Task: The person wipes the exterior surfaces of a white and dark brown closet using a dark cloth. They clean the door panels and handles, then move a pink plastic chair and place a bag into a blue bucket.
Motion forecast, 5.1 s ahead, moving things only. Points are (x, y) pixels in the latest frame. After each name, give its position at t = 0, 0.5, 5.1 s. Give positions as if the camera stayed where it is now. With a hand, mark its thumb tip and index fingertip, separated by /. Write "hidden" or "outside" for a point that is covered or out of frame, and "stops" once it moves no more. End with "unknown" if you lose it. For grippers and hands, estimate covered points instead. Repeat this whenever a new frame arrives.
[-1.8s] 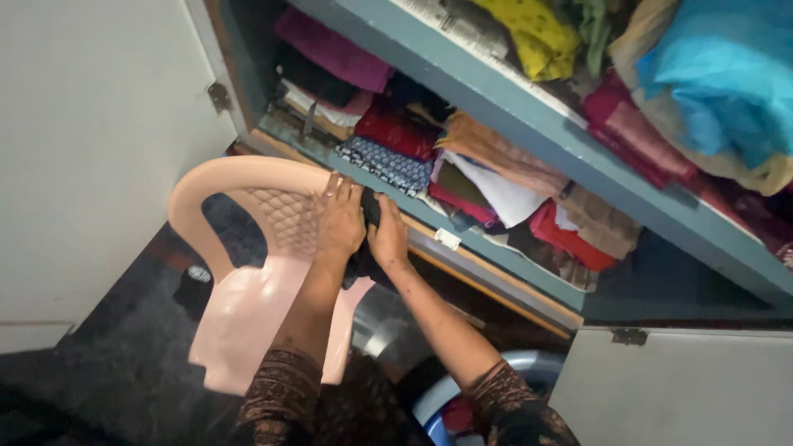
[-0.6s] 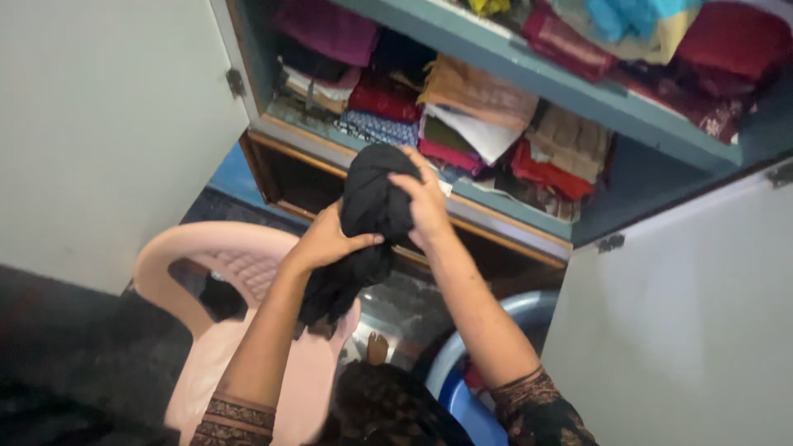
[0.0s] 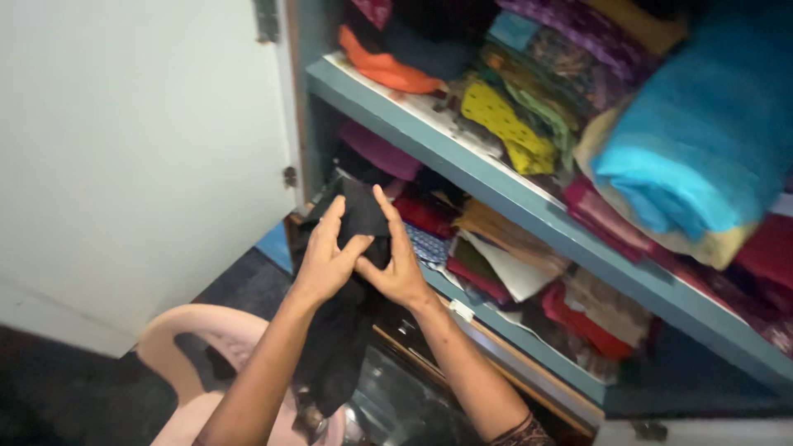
plain black wiping cloth: (353, 266) (276, 227) outside
white and dark brown closet door: (136, 155) (136, 155) outside
left hand: (366, 238)/(343, 199) (243, 201)/(217, 162) outside
right hand: (348, 259)/(379, 193) (281, 187)/(278, 137) outside

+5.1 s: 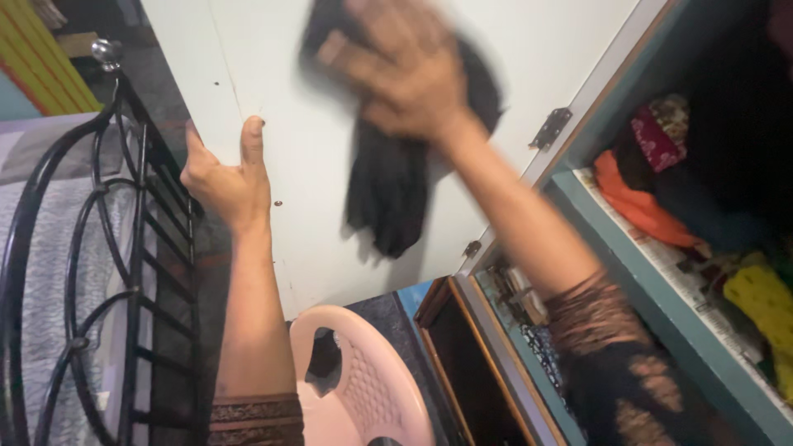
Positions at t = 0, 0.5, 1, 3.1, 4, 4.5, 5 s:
plain black wiping cloth: (399, 142) hidden hidden (480, 105) hidden hidden hidden
white and dark brown closet door: (359, 124) (346, 125) (399, 98) (362, 65) (401, 54) (281, 36) (331, 53)
left hand: (260, 115)/(212, 111) (239, 110)/(216, 99) (207, 124)/(222, 118) (192, 116)/(214, 133) (192, 115)/(217, 125) (120, 156)/(156, 167) (117, 125)/(151, 122)

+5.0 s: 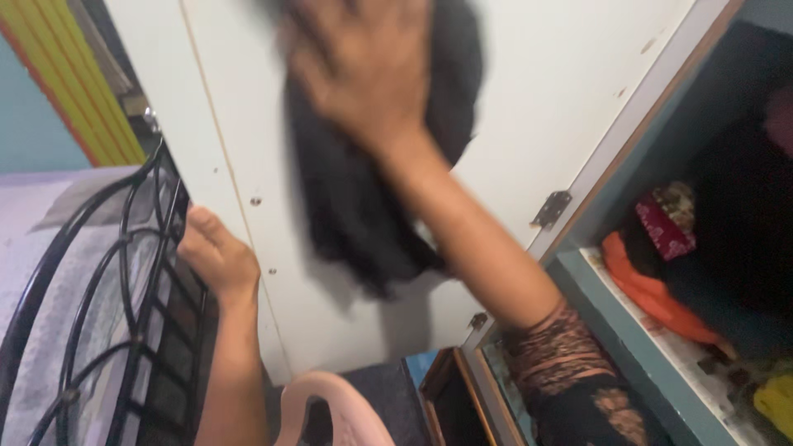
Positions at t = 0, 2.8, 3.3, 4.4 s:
plain black wiping cloth: hidden (314, 275) (470, 295) (424, 359)
white and dark brown closet door: (384, 149) (421, 213) (363, 229) (385, 214)
left hand: (196, 209)/(220, 203) (229, 283)/(250, 297) (186, 302)/(216, 295) (203, 301)/(226, 302)

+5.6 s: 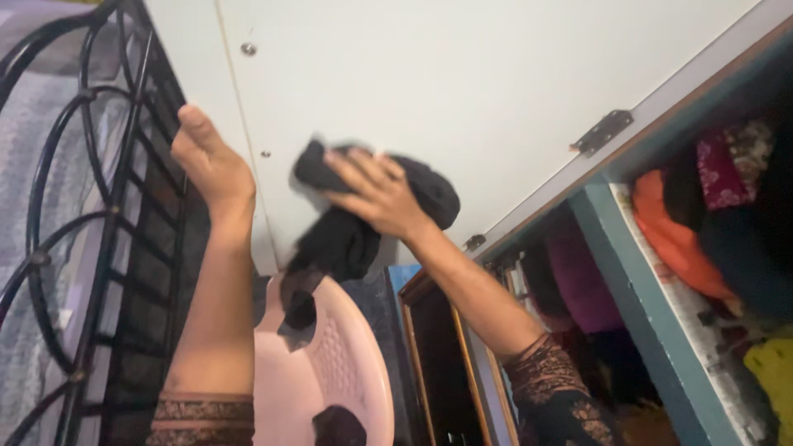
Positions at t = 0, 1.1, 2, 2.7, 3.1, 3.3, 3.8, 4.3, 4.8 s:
pink plastic chair: (316, 365) (269, 415) outside outside outside outside outside outside outside
plain black wiping cloth: (357, 217) (308, 318) (239, 440) outside outside outside outside outside outside
white and dark brown closet door: (421, 68) (464, 127) (389, 169) (420, 250) (470, 289) (482, 292) (491, 299) (641, 328) (641, 328)
left hand: (188, 112)/(217, 141) (287, 236)/(249, 198) (235, 251)/(211, 226) (358, 371)/(345, 344) outside/(422, 412) outside/(461, 411) outside outside outside
right hand: (347, 192)/(326, 189) (333, 290)/(326, 265) (300, 373)/(294, 344) outside outside outside outside outside (349, 369)/(383, 341)

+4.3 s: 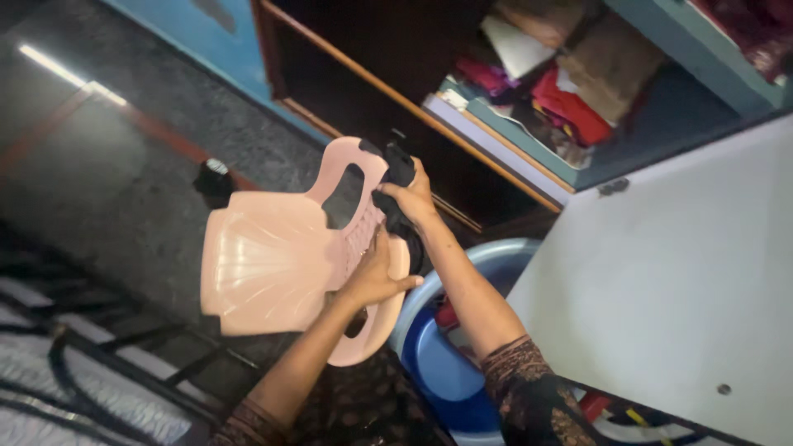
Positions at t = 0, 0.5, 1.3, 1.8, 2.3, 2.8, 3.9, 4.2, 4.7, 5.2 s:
pink plastic chair: (316, 254) (128, 241) outside outside outside stops
plain black wiping cloth: (396, 186) (231, 161) (4, 53) outside outside stops
small black garment with white print: (213, 181) (213, 181) (213, 181) (213, 181) (213, 181) (213, 181) (164, 198) (126, 128) (198, 111) (269, 144)
left hand: (418, 279)/(381, 215) (217, 243)/(172, 179) outside outside outside outside (146, 179)/(145, 175) (33, 115)/(24, 94) (110, 98)/(82, 27) (184, 115)/(216, 97)
right hand: (382, 186)/(398, 157) (178, 132)/(169, 83) outside outside outside outside (121, 149)/(96, 143) (92, 124)/(55, 67) (124, 70)/(105, 52) (255, 87)/(258, 76)

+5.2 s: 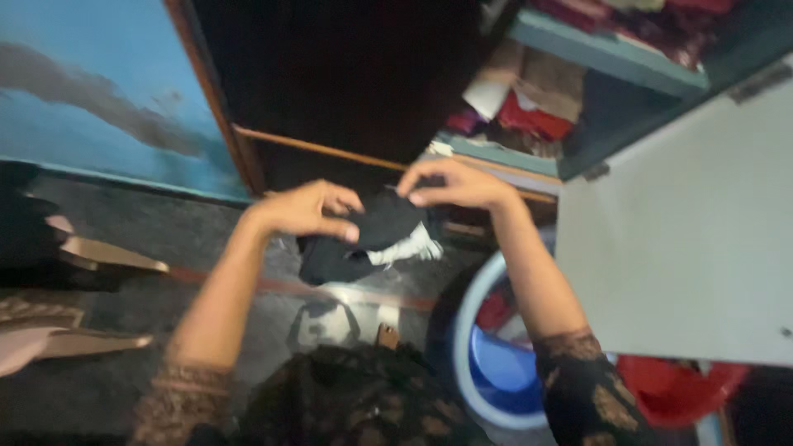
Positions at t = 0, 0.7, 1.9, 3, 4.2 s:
small black garment with white print: (369, 238) (499, 146) (395, 194) (389, 212) (492, 154)
left hand: (357, 242)/(363, 221) (552, 113)/(538, 73) (441, 139)/(444, 138) (328, 262)/(377, 195) (490, 167)/(494, 96)
right hand: (413, 209)/(400, 199) (471, 193)/(527, 138) (493, 182)/(491, 167) (441, 154)/(426, 157) (520, 136)/(474, 142)

